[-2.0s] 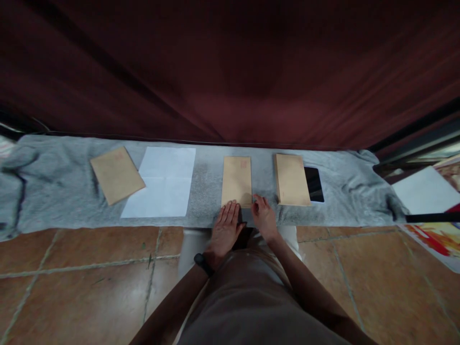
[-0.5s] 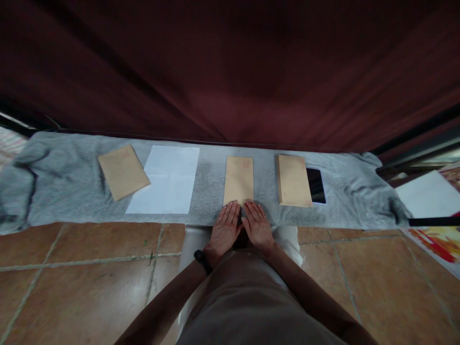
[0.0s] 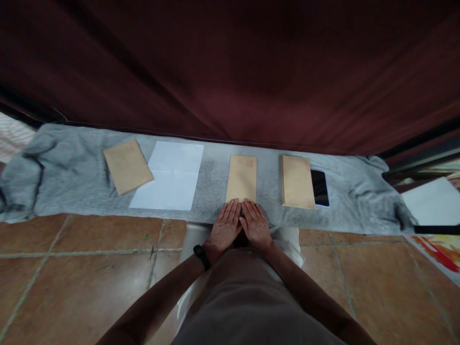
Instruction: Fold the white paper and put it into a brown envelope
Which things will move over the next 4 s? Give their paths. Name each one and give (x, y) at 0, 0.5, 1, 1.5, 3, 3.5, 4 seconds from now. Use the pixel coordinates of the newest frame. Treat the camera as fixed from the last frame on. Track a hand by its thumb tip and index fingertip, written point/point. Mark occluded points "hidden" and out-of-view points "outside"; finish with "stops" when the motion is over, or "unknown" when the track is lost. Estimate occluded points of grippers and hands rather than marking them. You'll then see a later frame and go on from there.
left hand: (239, 222)/(240, 205) (239, 223)/(234, 203) (236, 222)/(233, 203) (236, 222)/(237, 202) (249, 222)/(247, 204) (249, 222)/(245, 203) (237, 209)/(232, 192)
right hand: (241, 218)/(241, 204) (246, 219)/(246, 204) (239, 218)/(237, 204) (238, 217)/(237, 202) (254, 212)/(254, 201) (253, 201)/(254, 197) (252, 201)/(252, 201)

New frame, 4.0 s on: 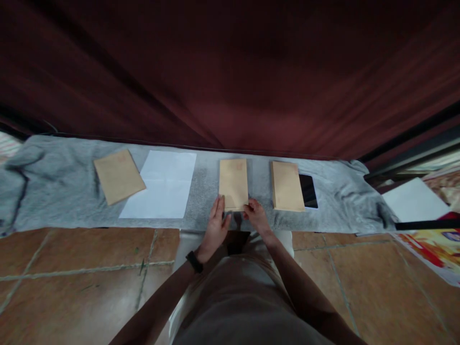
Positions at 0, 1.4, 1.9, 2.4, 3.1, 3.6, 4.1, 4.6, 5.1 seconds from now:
brown envelope: (234, 184) (251, 188) (252, 190) (269, 183) (291, 185) (287, 184) stops
left hand: (230, 214)/(224, 199) (241, 207)/(237, 202) (252, 212)/(246, 209) (267, 209)/(261, 203) (281, 206)/(279, 196) (277, 204)/(277, 198) (276, 202)/(276, 195) (269, 207)/(268, 196) (230, 213)/(236, 208)
right hand: (244, 206)/(245, 207) (255, 205)/(251, 205) (257, 211)/(256, 212) (283, 207)/(280, 209) (305, 207)/(302, 207) (302, 205)/(298, 202) (303, 205)/(299, 202) (309, 209)/(308, 205) (261, 215)/(256, 211)

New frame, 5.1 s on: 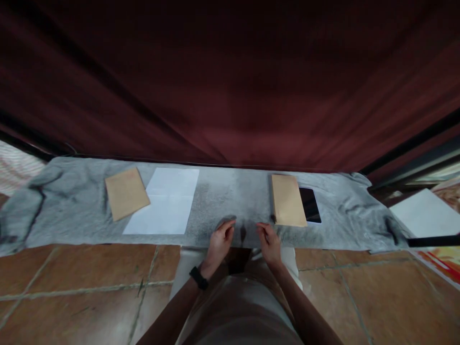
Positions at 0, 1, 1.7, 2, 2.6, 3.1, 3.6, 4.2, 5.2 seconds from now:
white paper sheet: (166, 199) (165, 201) (226, 206) (227, 207) (226, 202) (224, 204) (229, 204) stops
left hand: (231, 229)/(237, 223) (179, 227)/(181, 223) (247, 229)/(249, 225) (252, 232)/(252, 226) (215, 216)/(213, 206) (242, 238)/(241, 219) (234, 234)/(244, 224) (231, 232)/(242, 223) (231, 233)/(241, 221)
right hand: (261, 230)/(256, 227) (258, 233)/(251, 228) (262, 223)/(257, 218) (254, 217)/(252, 213) (251, 213)/(248, 207) (252, 212)/(249, 208) (256, 217)/(254, 212) (257, 218)/(255, 208) (232, 204)/(228, 195)

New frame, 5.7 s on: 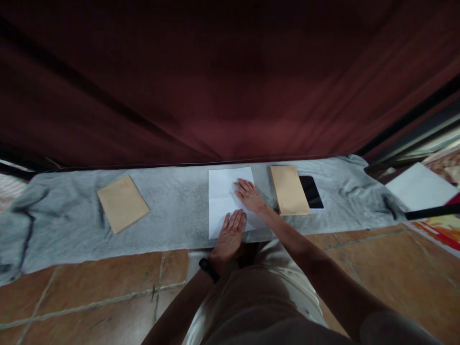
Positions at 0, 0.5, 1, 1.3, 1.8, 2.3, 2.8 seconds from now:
left hand: (236, 230)/(245, 216) (247, 223)/(243, 208) (243, 203)/(236, 190) (235, 200)/(230, 188) (225, 197)/(221, 186) (225, 198)/(224, 184) (236, 194)/(236, 183)
right hand: (237, 194)/(235, 185) (241, 204)/(238, 193) stops

